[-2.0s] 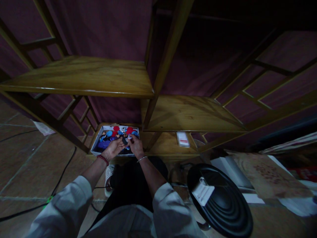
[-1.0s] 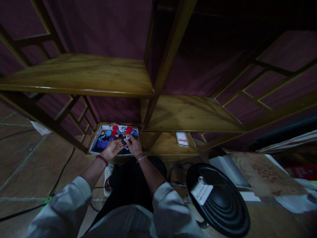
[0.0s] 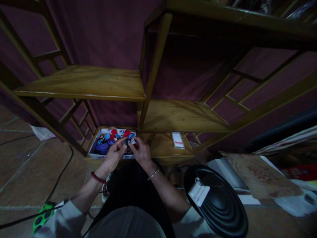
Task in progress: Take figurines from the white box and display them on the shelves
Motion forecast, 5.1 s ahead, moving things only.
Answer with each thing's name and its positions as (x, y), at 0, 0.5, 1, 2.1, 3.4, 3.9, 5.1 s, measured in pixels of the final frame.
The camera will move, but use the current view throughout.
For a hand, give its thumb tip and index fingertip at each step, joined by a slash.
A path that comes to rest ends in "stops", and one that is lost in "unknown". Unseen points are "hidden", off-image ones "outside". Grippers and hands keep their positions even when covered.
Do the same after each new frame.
small white-headed figurine on a round black base: (130, 141) (141, 152) (140, 155) (147, 158) (151, 159) (152, 160) (152, 164)
left hand: (128, 146)/(128, 138) (137, 161)/(135, 147) (137, 163)/(134, 149) (140, 161)/(141, 152) (144, 161)/(146, 158) (144, 160)/(146, 159) (148, 167)/(148, 161)
right hand: (130, 144)/(131, 140) (139, 153)/(140, 153) (140, 158)/(138, 151) (150, 161)/(147, 154) (152, 162)/(150, 155) (153, 163)/(151, 156) (153, 167)/(151, 164)

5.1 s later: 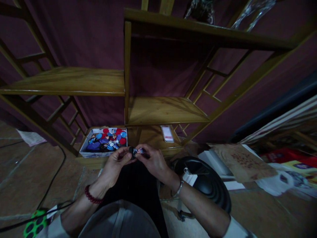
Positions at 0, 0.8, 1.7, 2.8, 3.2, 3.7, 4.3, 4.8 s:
small white-headed figurine on a round black base: (136, 151) (138, 152) (137, 152) (139, 153) (140, 151) stops
left hand: (132, 154)/(133, 149) (136, 159)/(135, 149) (135, 156)/(134, 149) (135, 157)/(136, 151) (134, 154)/(136, 149) (132, 152)/(134, 147) (135, 154)/(136, 147) (136, 155)/(137, 149)
right hand: (136, 154)/(135, 152) (136, 153)/(136, 153) (139, 154)/(136, 151) (140, 156)/(138, 153) (141, 154)/(139, 148) (142, 153)/(140, 145) (144, 151)/(142, 145) (144, 153)/(141, 148)

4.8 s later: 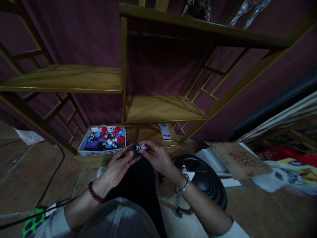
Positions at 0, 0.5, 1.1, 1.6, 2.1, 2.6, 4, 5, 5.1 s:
left hand: (133, 152)/(135, 146) (133, 153)/(135, 149) (136, 154)/(137, 151) (137, 156)/(138, 150) (137, 156)/(138, 153) (139, 157)/(138, 150) (141, 159)/(139, 148) (136, 153)/(140, 147) (137, 154)/(140, 146)
right hand: (141, 150)/(138, 146) (141, 152)/(137, 147) (141, 154)/(138, 151) (141, 154)/(140, 151) (141, 157)/(138, 154) (140, 154)/(139, 152) (142, 153)/(142, 152) (141, 152)/(140, 148) (142, 153)/(140, 149)

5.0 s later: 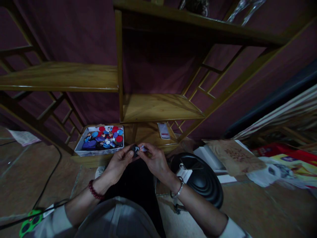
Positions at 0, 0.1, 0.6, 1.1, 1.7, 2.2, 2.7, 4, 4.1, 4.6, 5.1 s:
small white-headed figurine on a round black base: (139, 149) (139, 149) (140, 147) (142, 141) (144, 138) (145, 129) (149, 122) (146, 106) (145, 104) (140, 99) (138, 97)
left hand: (134, 152)/(138, 146) (135, 153)/(137, 145) (136, 152)/(138, 143) (136, 143)/(137, 140) (139, 139)/(141, 138) (141, 132)/(142, 126) (147, 125)/(146, 119) (142, 113)/(144, 105) (143, 111)/(144, 104) (141, 107)/(143, 99) (139, 105)/(140, 100)
right hand: (139, 151)/(138, 147) (139, 152)/(138, 148) (141, 151)/(140, 146) (143, 145)/(143, 136) (145, 140)/(144, 133) (144, 138)/(147, 126) (148, 130)/(149, 121) (145, 112)/(145, 102) (144, 110)/(144, 101) (140, 105)/(138, 96) (139, 103)/(136, 95)

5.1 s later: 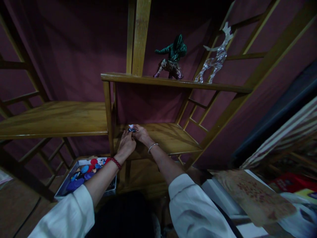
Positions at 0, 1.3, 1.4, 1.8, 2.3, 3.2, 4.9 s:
left hand: (131, 139)/(133, 132) (132, 139)/(135, 132) (132, 139)/(135, 132) (133, 141)/(138, 135) (129, 147)/(136, 145) (106, 176)/(111, 177) unknown

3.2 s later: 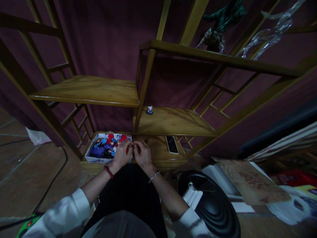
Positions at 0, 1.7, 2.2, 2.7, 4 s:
right hand: (136, 146)/(132, 144) (120, 152)/(116, 149) (122, 152)/(120, 150) unknown

